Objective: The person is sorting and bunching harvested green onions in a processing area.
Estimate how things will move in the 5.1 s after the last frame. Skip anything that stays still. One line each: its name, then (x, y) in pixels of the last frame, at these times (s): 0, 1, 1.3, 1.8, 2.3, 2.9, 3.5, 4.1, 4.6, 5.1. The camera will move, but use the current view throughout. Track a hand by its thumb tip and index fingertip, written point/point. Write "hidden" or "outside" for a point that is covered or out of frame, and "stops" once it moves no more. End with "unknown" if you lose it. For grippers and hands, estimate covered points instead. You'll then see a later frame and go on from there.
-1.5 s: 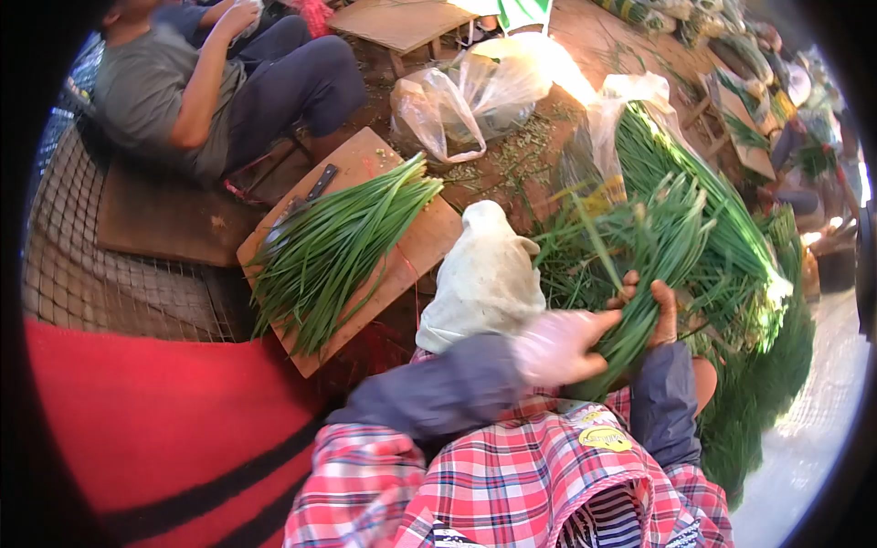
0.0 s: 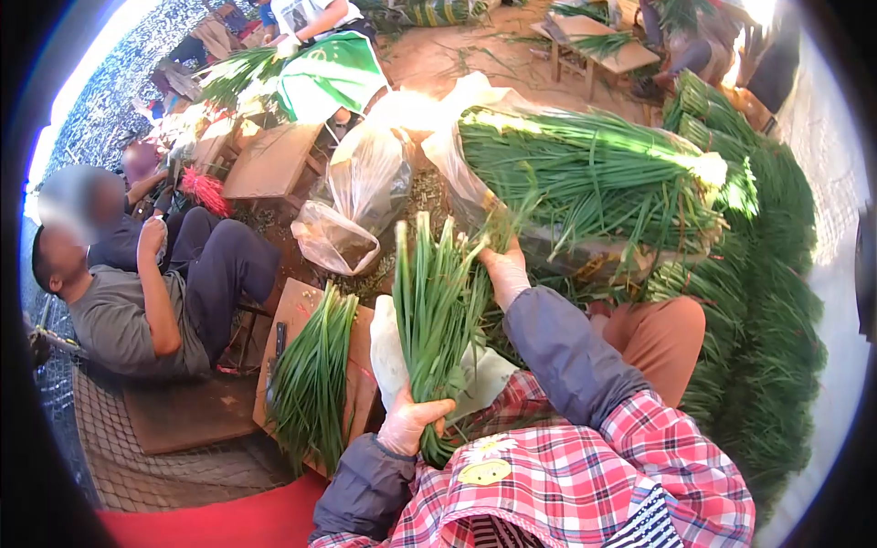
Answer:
bunch of green onions: (436, 318) (395, 301) (429, 320) (410, 350) (471, 389) (437, 375) (438, 337) (430, 349) (433, 354) (425, 343)
left hand: (451, 403)/(447, 376) (422, 377)/(406, 345) (433, 389)/(417, 350) (391, 438)/(395, 411) (392, 417)/(413, 379) (379, 375)/(413, 346) (399, 411)/(404, 379) (416, 417)/(419, 413) (418, 420)/(425, 415) (429, 404)/(431, 407)
right hand: (481, 239)/(487, 227) (474, 276)/(454, 273) (446, 338)/(447, 335) (523, 284)/(521, 260) (536, 341)/(518, 339) (473, 363)/(464, 343) (524, 311)/(515, 289) (536, 291)/(537, 264) (574, 267)/(579, 259) (465, 362)/(456, 338)

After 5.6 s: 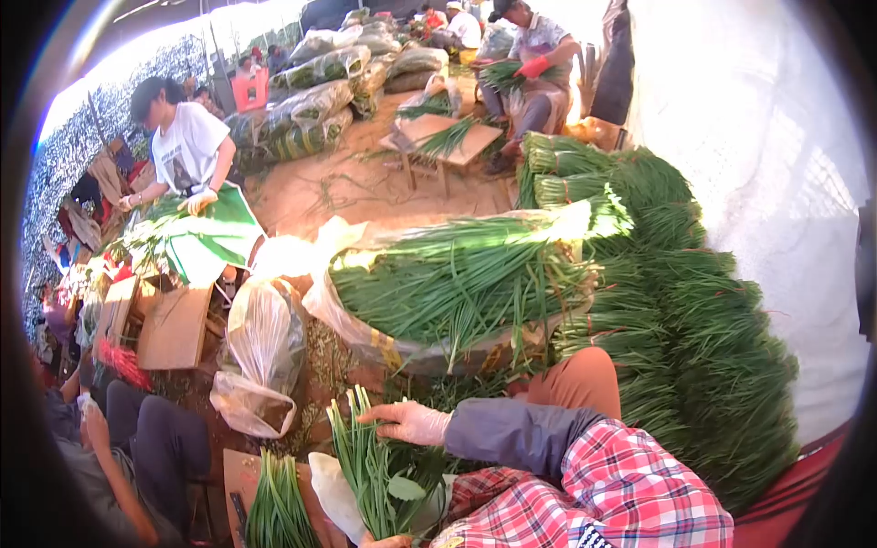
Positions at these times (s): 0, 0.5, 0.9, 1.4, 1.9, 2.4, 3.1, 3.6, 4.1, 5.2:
bunch of green onions: (381, 473) (353, 509) (322, 490) (358, 485) (322, 475) (383, 431) (372, 450) (357, 459) (332, 479) (354, 502)
left hand: (402, 535)/outside outside outside outside/(380, 537) (363, 536)/(361, 523) (420, 504)/(373, 465) (406, 486)/(387, 470) (378, 502)/(346, 473) (357, 528)/(337, 509) outside/(359, 528)
right hand: (379, 430)/(363, 422) (443, 320)/(435, 319) (410, 405)/(397, 359) (392, 355)/(385, 366) (415, 449)/(396, 439) (377, 431)/(362, 426) (410, 373)/(413, 346) (374, 433)/(376, 434) (435, 378)/(437, 362) (389, 350)/(384, 346)

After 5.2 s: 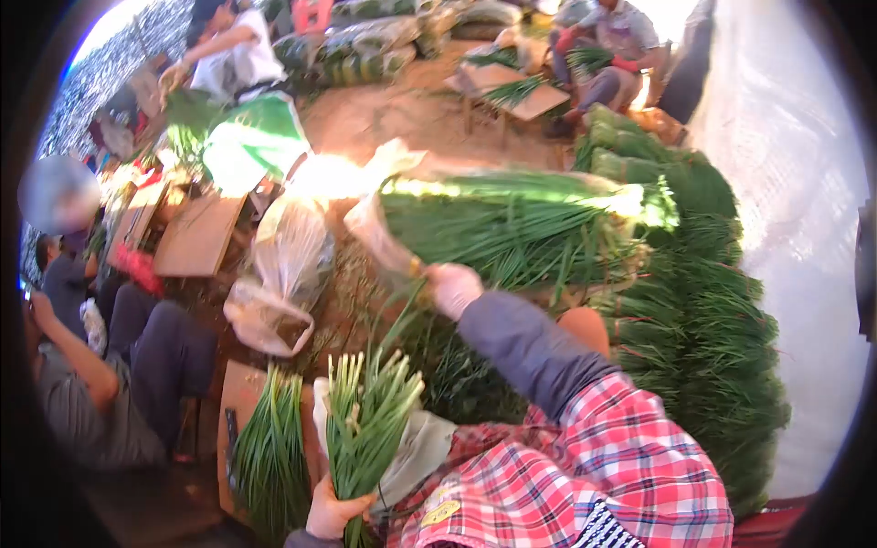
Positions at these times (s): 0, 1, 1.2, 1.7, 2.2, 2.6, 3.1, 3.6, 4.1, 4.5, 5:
bunch of green onions: (364, 436) (367, 432) (354, 431) (360, 428) (369, 425) (374, 414) (372, 423) (367, 431) (381, 435) (363, 431) (378, 411)
left hand: (374, 494)/(363, 465) (378, 489)/(369, 463) (371, 487)/(358, 463) (371, 477)/(359, 456) (387, 465)/(372, 441) (395, 459)/(380, 435) (385, 476)/(370, 451) (381, 483)/(368, 459) (388, 477)/(363, 451) (380, 490)/(370, 469) (406, 477)/(393, 450)
right hand: (429, 281)/(424, 277) (403, 323)/(408, 322) (418, 322)/(415, 309) (400, 321)/(396, 324) (383, 401)/(368, 386) (377, 393)/(375, 393) (397, 372)/(364, 344) (409, 363)/(389, 331) (393, 417)/(389, 415) (461, 330)/(458, 326) (392, 354)/(365, 355)

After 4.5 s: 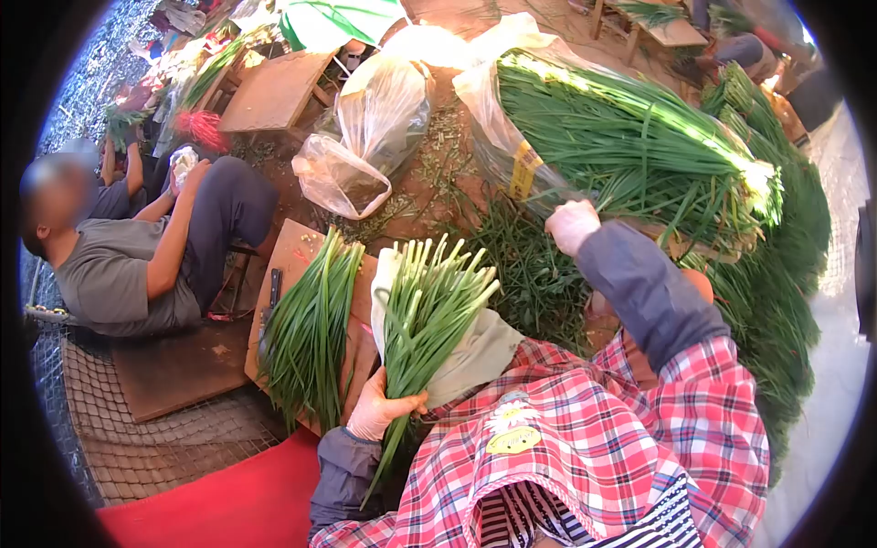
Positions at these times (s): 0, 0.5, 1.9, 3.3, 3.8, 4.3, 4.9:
bunch of green onions: (422, 326) (449, 309) (464, 320) (606, 145) (554, 224) (495, 314) (461, 305)
left hand: (421, 399)/(416, 370) (456, 394)/(449, 355) (441, 294)/(441, 278) (547, 337)/(550, 313) (461, 222)/(398, 103) (491, 297)/(515, 228) (419, 273)/(431, 204)
right hand: (559, 237)/(556, 231) (488, 246)/(451, 238) (460, 274)/(443, 238) (659, 26)/(651, 10) (564, 121)/(542, 80) (439, 220)/(415, 177) (481, 281)/(462, 277)

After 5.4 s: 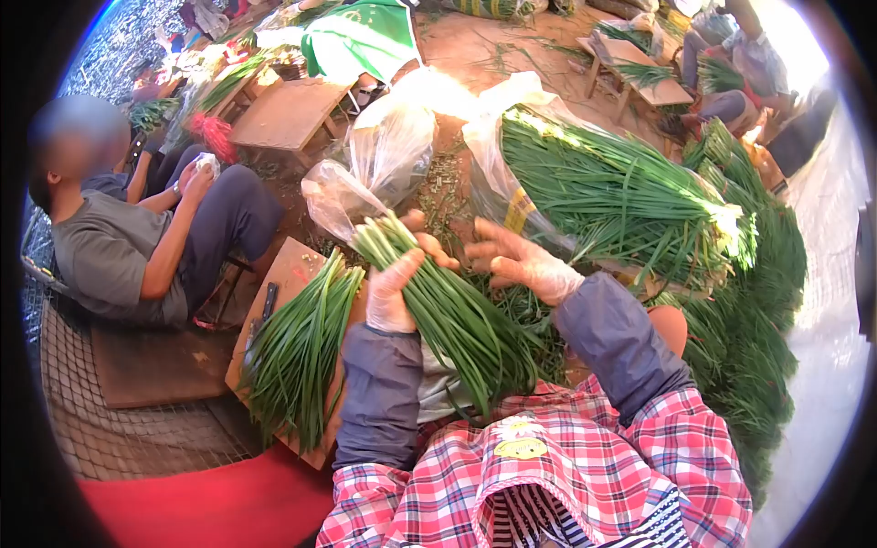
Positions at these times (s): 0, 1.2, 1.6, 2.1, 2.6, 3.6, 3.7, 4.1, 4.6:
bunch of green onions: (449, 312) (472, 264) (437, 268) (434, 244) (247, 209) (309, 328) stops
left hand: (418, 254)/(418, 217) (510, 366)/(527, 350) (433, 262)/(423, 245) (443, 343)/(448, 320) (329, 351)/(327, 330) (340, 328)/(296, 302) (340, 330)/(294, 301) (365, 290)/(352, 258) (502, 250)/(502, 225)
right hand: (490, 262)/(480, 229) (529, 257)/(456, 276) (496, 328)/(441, 349) (443, 259)/(411, 267) (266, 251)/(252, 228) (429, 264)/(412, 219) (461, 262)/(452, 217) (515, 275)/(508, 233) (690, 235)/(697, 179)

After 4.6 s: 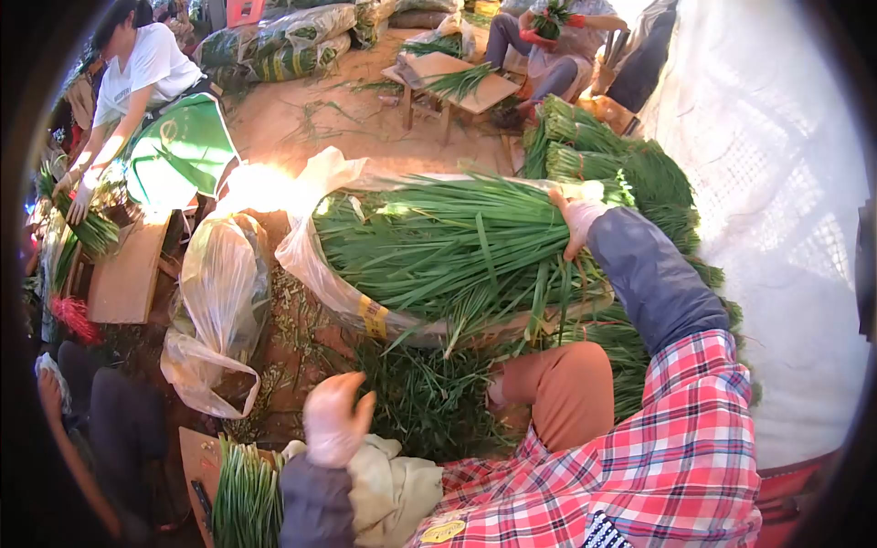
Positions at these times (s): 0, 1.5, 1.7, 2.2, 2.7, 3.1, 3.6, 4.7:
bunch of green onions: (486, 233) (558, 113) (525, 157) (444, 269) (417, 305) (411, 303) (432, 292) (367, 363)
left hand: (371, 400)/(357, 374) (430, 350)/(432, 345) (500, 320)/(500, 315) (495, 299)/(504, 293) (453, 350)/(470, 334) (454, 344)/(469, 329) (461, 333)/(481, 318) (440, 442)/(422, 415)
right hand: (571, 261)/(558, 191) (604, 171)/(596, 158) (573, 243)/(568, 218) (544, 289)/(541, 246) (506, 302)/(528, 306) (494, 359)/(497, 353) (495, 321)/(508, 254) (423, 421)/(368, 373)

